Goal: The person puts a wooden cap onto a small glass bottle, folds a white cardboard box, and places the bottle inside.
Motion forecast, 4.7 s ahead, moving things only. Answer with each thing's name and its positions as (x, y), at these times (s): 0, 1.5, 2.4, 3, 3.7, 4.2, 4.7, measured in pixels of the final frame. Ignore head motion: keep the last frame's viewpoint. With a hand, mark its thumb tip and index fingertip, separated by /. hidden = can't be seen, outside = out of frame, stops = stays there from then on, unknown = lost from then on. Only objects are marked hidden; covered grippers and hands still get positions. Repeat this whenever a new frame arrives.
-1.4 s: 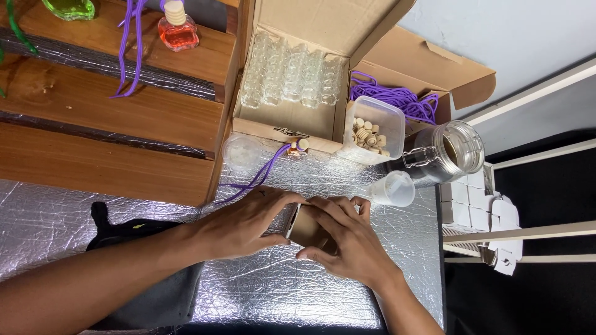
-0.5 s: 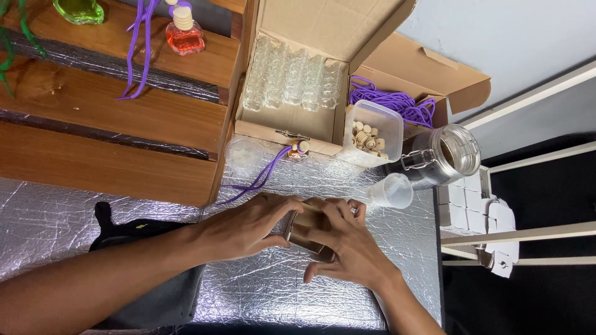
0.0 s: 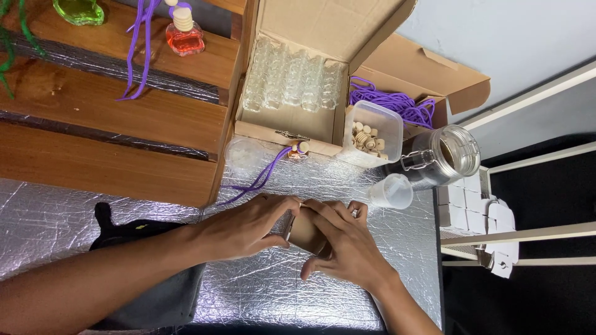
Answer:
small white cardboard box with brown interior: (310, 231) (314, 203) (303, 201) (301, 202) (303, 204) (310, 201) (310, 200)
left hand: (286, 251)/(296, 217) (283, 209)/(303, 187) (286, 202)/(293, 196) (285, 202)/(294, 185) (279, 192)/(292, 187) (291, 228)/(296, 186) (291, 229)/(290, 188)
right hand: (295, 280)/(296, 210) (322, 233)/(345, 209) (324, 212)/(316, 196) (323, 211)/(321, 192) (307, 241)/(322, 186) (321, 232)/(330, 182) (322, 229)/(329, 188)

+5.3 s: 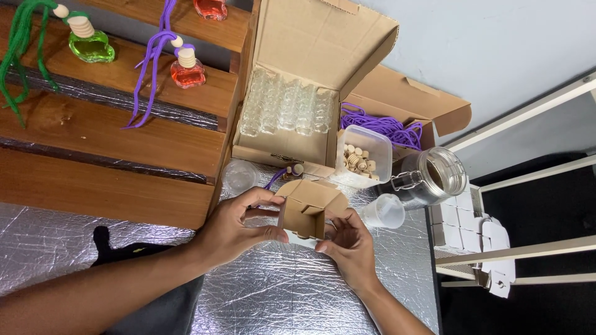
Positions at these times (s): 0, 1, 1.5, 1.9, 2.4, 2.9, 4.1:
small white cardboard box with brown interior: (304, 217) (302, 238) (299, 239) (299, 233) (299, 236) (297, 234) (292, 236)
left hand: (285, 240)/(283, 205) (286, 262)/(289, 221) (279, 260)/(284, 225) (282, 256)/(294, 212) (286, 259)/(271, 211) (277, 257)/(283, 211) (264, 257)/(273, 215)
right hand: (318, 247)/(327, 210) (315, 268)/(317, 221) (310, 268)/(317, 219) (309, 267)/(323, 204) (309, 266)/(327, 201) (309, 263)/(322, 213) (322, 194)/(309, 186)

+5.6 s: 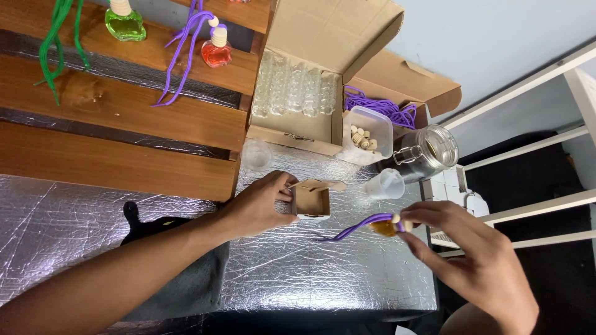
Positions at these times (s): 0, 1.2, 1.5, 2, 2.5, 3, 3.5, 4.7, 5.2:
amber glass bottle with wooden cap and purple cord: (387, 226) (310, 202) (314, 198) (312, 201) stops
left hand: (297, 222)/(297, 187) (297, 217)/(293, 187) (295, 217)/(313, 195) (284, 218)/(312, 199) (291, 221)/(308, 194) (297, 217)/(305, 195) (297, 217)/(308, 199) stops
right hand: (403, 246)/(402, 222) (325, 205)/(324, 191) (320, 213)/(318, 205) (308, 228)/(293, 222) (299, 219)/(295, 221) (336, 215)/(338, 214) (334, 210)/(328, 200) (317, 216)/(314, 196) (324, 212)/(317, 204)

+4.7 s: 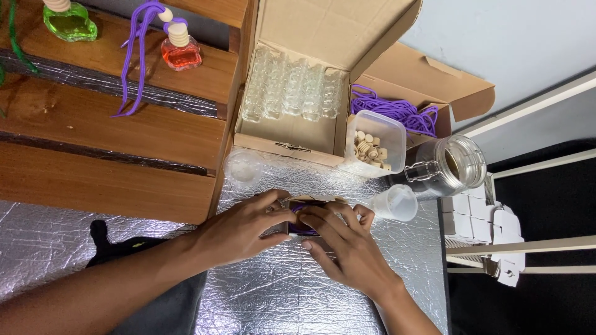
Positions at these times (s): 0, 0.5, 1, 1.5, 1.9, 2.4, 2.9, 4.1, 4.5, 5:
left hand: (287, 241)/(294, 222) (286, 240)/(296, 221) (285, 239)/(301, 219) (283, 239)/(301, 218) (284, 240)/(302, 220) (284, 239)/(301, 221) (283, 240)/(302, 222) (283, 240)/(300, 221) (283, 240)/(301, 221) (284, 237)/(276, 224)
right hand: (304, 247)/(302, 221) (312, 241)/(307, 229) (315, 244)/(310, 234) (331, 245)/(325, 230) (322, 240)/(316, 225) (326, 231)/(325, 216) (331, 244)/(312, 230) (340, 232)/(327, 224) (325, 234)/(323, 218) (344, 230)/(335, 220)

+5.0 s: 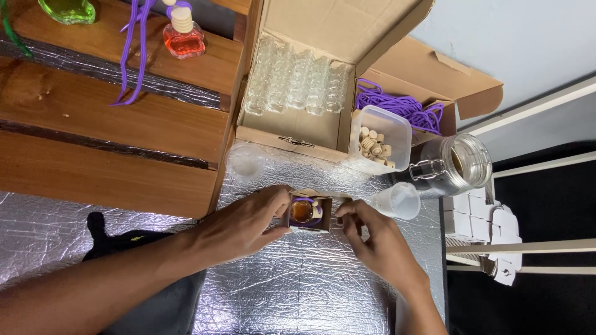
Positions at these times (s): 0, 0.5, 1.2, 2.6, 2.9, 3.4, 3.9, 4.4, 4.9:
left hand: (285, 233)/(278, 220) (280, 221)/(278, 185) (280, 225)/(285, 189) (280, 227)/(286, 197) (280, 226)/(287, 196) (278, 226)/(286, 198) (278, 225)/(286, 199) (284, 227)/(286, 198) (285, 226)/(286, 197)
right hand: (347, 227)/(338, 217) (330, 222)/(350, 193) (326, 220)/(334, 197) (335, 213)/(330, 189) (335, 211)/(337, 187) (335, 209)/(331, 196) (327, 224)/(324, 202) (315, 231)/(313, 214) (313, 232)/(312, 215)

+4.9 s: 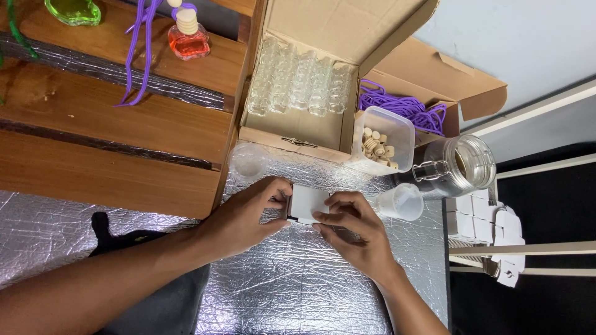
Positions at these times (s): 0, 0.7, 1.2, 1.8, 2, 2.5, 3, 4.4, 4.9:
small white cardboard box with brown interior: (308, 205) (308, 205) (308, 204) (311, 211) (311, 212) (310, 212) (310, 213) (310, 219) (310, 219)
left hand: (287, 227)/(289, 198) (287, 227)/(290, 197) (289, 228)/(291, 195) (292, 232)/(301, 206) (292, 231)/(302, 207) (292, 230)/(300, 207) (292, 232)/(300, 209) (291, 237)/(308, 215) (291, 240)/(308, 217)
right hand: (316, 233)/(315, 216) (318, 235)/(313, 223) (310, 243)/(312, 218) (317, 236)/(322, 209) (317, 236)/(322, 209) (318, 237)/(323, 211) (318, 239)/(323, 213) (316, 246)/(317, 220) (317, 245)/(318, 220)

